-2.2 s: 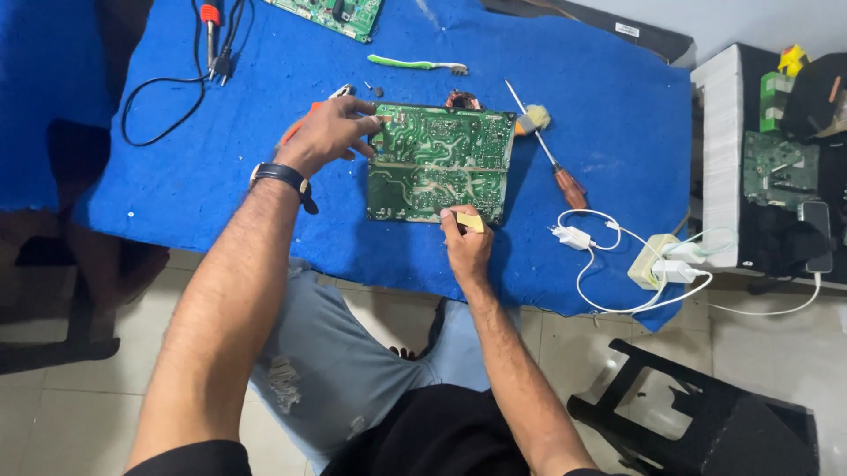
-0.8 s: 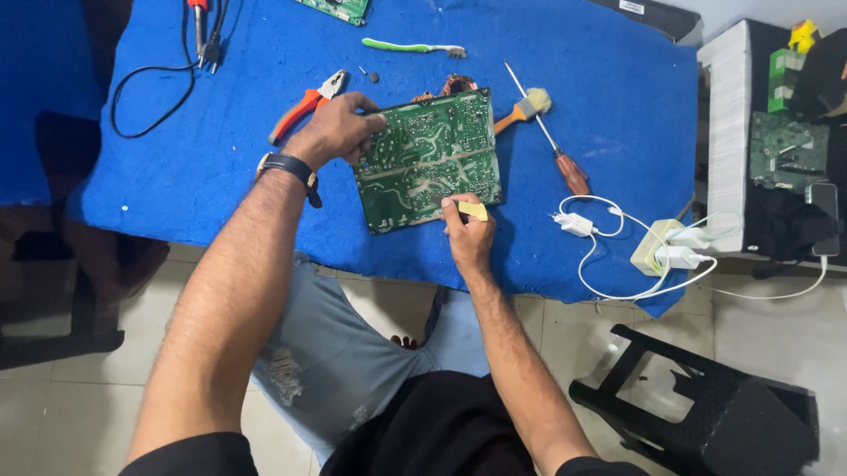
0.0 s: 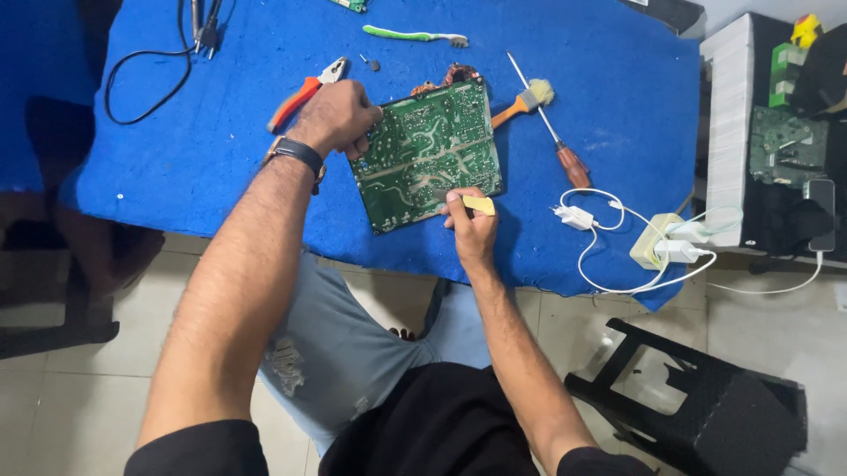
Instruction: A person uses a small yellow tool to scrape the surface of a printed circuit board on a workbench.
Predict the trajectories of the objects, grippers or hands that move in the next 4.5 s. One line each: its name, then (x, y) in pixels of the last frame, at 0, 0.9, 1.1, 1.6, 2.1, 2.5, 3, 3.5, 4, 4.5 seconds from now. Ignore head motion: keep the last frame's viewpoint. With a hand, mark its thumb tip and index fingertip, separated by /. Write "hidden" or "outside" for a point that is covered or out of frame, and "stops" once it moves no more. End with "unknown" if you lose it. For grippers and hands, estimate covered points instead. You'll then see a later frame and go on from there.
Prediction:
small yellow scraper tool: (476, 204) (463, 206) (459, 198) (449, 198) (444, 201) (443, 202) (446, 201) (440, 203) (452, 200) (441, 202)
left hand: (376, 113)/(370, 125) (379, 123)/(368, 122) (382, 124)/(368, 124) (380, 123)/(367, 120) (383, 123)/(369, 115) (380, 126)/(368, 116) (384, 123)/(370, 109) (386, 125)/(370, 109) (384, 130)/(368, 109) (384, 132)/(369, 109)
right hand: (451, 194)/(449, 195) (433, 198)/(431, 200) (428, 191)/(425, 196) (424, 190)/(423, 196) (418, 193)/(420, 200) (418, 195)/(418, 200) (422, 193)/(420, 198) (418, 196)/(417, 200) (429, 190)/(424, 196) (418, 195)/(417, 201)

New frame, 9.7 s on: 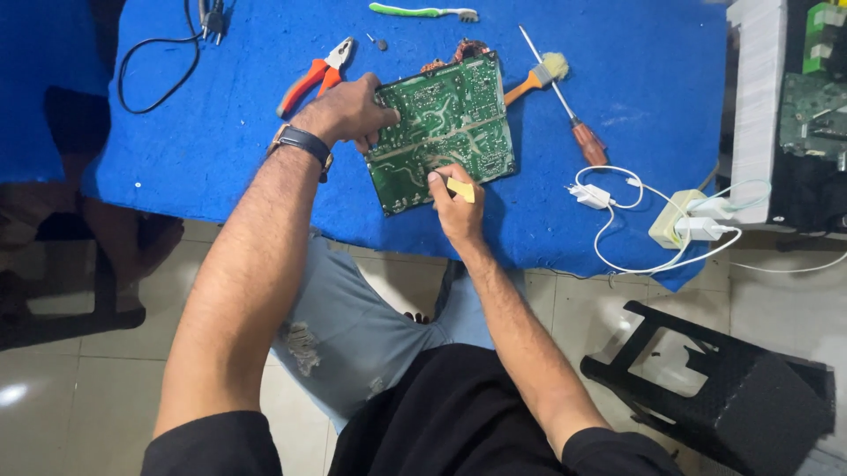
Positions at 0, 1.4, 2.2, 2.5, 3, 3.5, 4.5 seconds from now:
large green circuit board: (438, 135) (453, 125) (375, 101) (345, 114) (323, 132) (334, 134) (349, 120)
left hand: (394, 117)/(379, 100) (432, 64)/(433, 21) outside outside outside outside (352, 17)/outside

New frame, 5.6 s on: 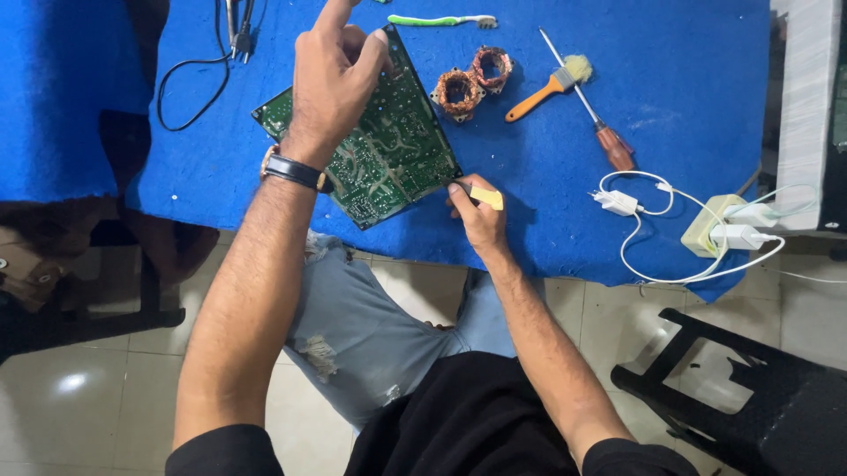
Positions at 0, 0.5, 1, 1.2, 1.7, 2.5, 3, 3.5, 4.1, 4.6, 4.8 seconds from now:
large green circuit board: (367, 135) (367, 135) (367, 134) (375, 136) (405, 121) (427, 155) (434, 159) stops
small yellow scraper tool: (483, 196) (481, 194) (484, 186) (496, 185) (522, 184) (548, 184) (531, 183) (498, 167) stops
left hand: (375, 37)/outside (377, 30)/outside (367, 30)/outside (366, 23)/outside (338, 19)/outside (368, 76)/(361, 73) (406, 108)/(388, 84) (383, 120)/(358, 113) stops
right hand: (453, 186)/(449, 189) (450, 186)/(447, 189) (451, 185)/(450, 188) (464, 182)/(463, 186) (503, 172)/(485, 167) (524, 167)/(515, 167) (497, 168)/(491, 168) (467, 161)/(463, 164) (469, 156)/(465, 156) (471, 159)/(466, 159) (469, 164)/(465, 164)

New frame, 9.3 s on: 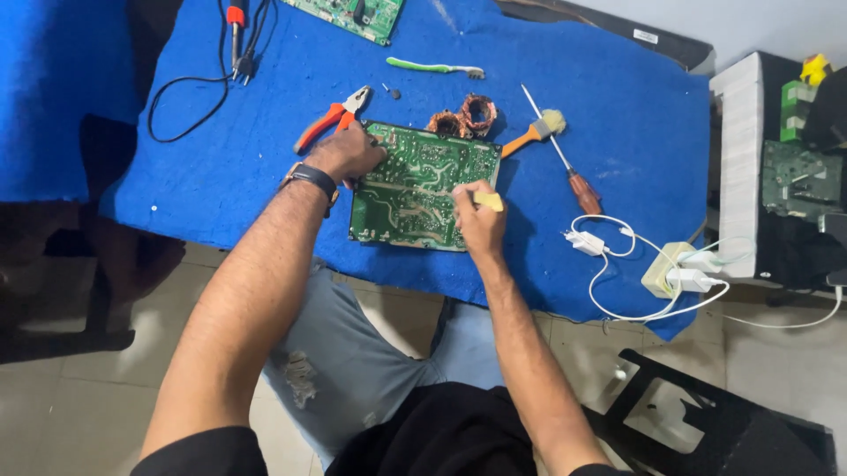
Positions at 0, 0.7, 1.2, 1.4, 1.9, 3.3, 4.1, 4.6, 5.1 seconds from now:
small yellow scraper tool: (486, 200) (482, 206) (485, 209) (487, 209) (466, 198) (461, 200) (463, 188) (461, 188) (470, 192)
left hand: (389, 153)/(360, 146) (385, 153)/(359, 148) (382, 152)/(358, 146) (384, 153)/(359, 146) (384, 150)/(364, 158) (363, 133)/(359, 127) (376, 143)/(357, 133) stops
right hand: (458, 192)/(454, 194) (456, 193)/(455, 193) (454, 199)/(453, 198) (457, 198)/(455, 194) (438, 192)/(436, 188) (432, 190)/(432, 186) (431, 186)/(431, 187) (431, 189)/(431, 189) (437, 189)/(434, 187)

